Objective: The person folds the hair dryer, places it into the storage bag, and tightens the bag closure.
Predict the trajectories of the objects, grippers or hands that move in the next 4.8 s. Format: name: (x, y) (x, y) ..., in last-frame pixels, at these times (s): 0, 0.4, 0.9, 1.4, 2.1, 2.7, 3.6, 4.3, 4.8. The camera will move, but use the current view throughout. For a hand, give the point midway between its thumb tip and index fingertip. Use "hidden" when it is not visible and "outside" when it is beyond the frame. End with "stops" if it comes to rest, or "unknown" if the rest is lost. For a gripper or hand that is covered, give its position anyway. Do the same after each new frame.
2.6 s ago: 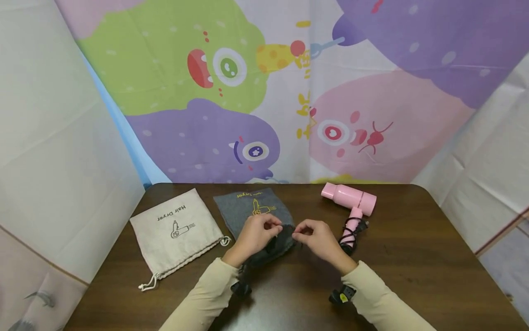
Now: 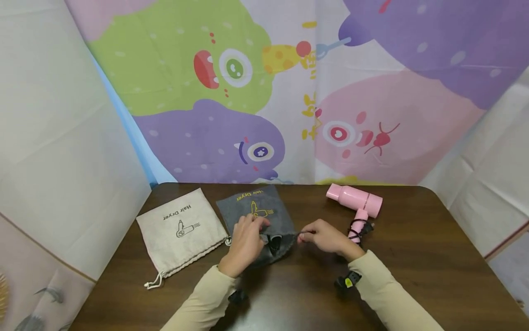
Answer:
left hand: (260, 227) (257, 233) (246, 242) (246, 244) (247, 245) (248, 250) (242, 241) (243, 225) (228, 226)
right hand: (296, 235) (304, 222) (312, 218) (312, 218) (311, 219) (312, 216) (312, 210) (302, 206) (334, 196)

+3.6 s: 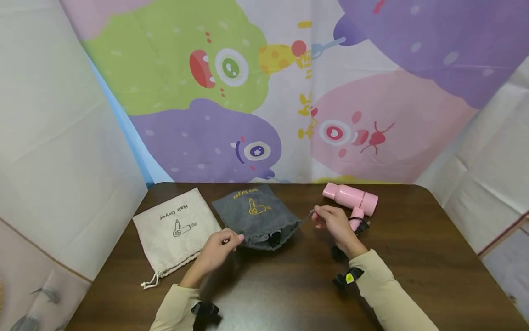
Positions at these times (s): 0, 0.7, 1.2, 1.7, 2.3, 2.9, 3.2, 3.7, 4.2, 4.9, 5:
dark gray drawstring bag: (256, 217) (257, 214) (257, 212) (265, 212) (281, 213) (299, 214) (307, 216) stops
left hand: (239, 240) (239, 224) (225, 225) (231, 224) (250, 222) (264, 225) (264, 227) (257, 232) (260, 230) (269, 207) (272, 204)
right hand: (308, 209) (298, 205) (330, 195) (353, 191) (375, 193) (400, 200) (411, 204) (407, 203) (386, 188) (328, 181) (320, 183)

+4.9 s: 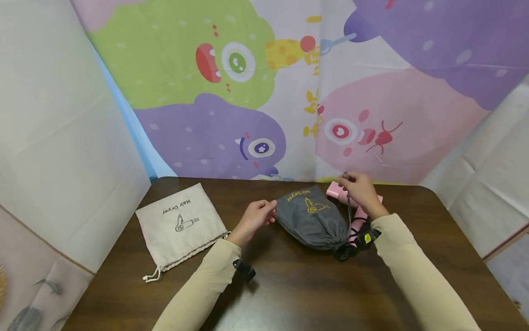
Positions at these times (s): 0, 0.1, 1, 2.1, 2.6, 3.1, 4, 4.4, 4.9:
pink hair dryer with black cord: (360, 206) (360, 206) (360, 206) (360, 206) (360, 206) (361, 205) (366, 200) (365, 193) (356, 190)
left hand: (272, 205) (275, 202) (277, 194) (284, 201) (297, 201) (313, 203) (321, 200) (318, 188) (317, 182)
right hand: (333, 180) (325, 182) (312, 188) (361, 206) (361, 219) (350, 223) (352, 217) (353, 213) (351, 212)

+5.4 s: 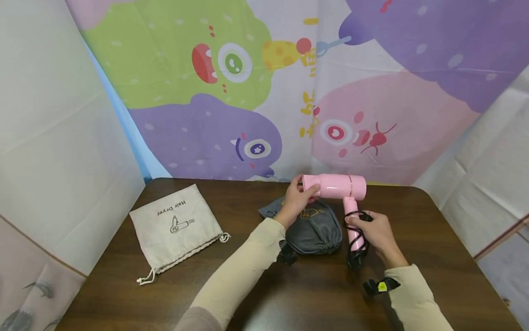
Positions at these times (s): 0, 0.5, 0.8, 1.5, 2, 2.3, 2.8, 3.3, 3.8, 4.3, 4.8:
pink hair dryer with black cord: (345, 193) (339, 196) (335, 196) (318, 199) (304, 202) (296, 204) (287, 208) (278, 213) (274, 214) (271, 212) (267, 209)
left hand: (306, 179) (301, 183) (299, 186) (283, 195) (273, 202) (267, 205) (262, 210) (260, 209) (260, 213) (258, 209) (254, 206)
right hand: (343, 215) (340, 217) (339, 215) (326, 215) (316, 214) (311, 215) (303, 220) (296, 223) (292, 222) stops

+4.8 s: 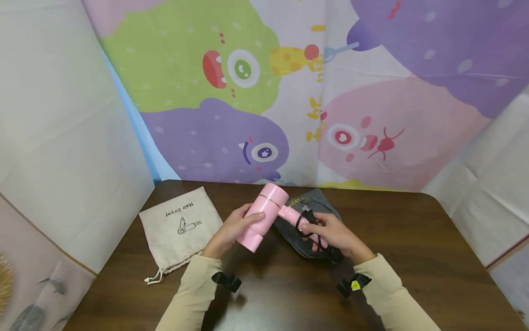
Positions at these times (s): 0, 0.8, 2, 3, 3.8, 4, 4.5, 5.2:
right hand: (299, 222) (297, 221) (291, 216) (286, 215) (285, 215) (285, 217) (285, 224) (288, 224)

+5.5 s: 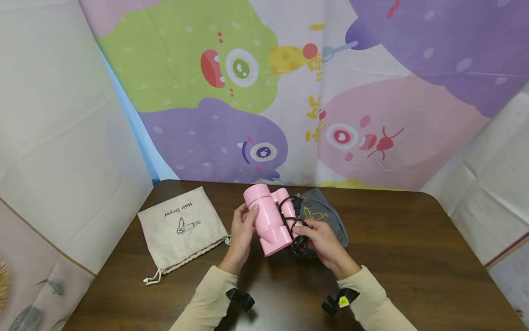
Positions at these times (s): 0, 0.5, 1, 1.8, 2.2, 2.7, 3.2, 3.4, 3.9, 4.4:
pink hair dryer with black cord: (271, 215) (269, 224) (270, 227) (272, 238) stops
left hand: (252, 203) (247, 203) (246, 211) (240, 225) (223, 227) (205, 237) (201, 245) (201, 247) (199, 247) (199, 240)

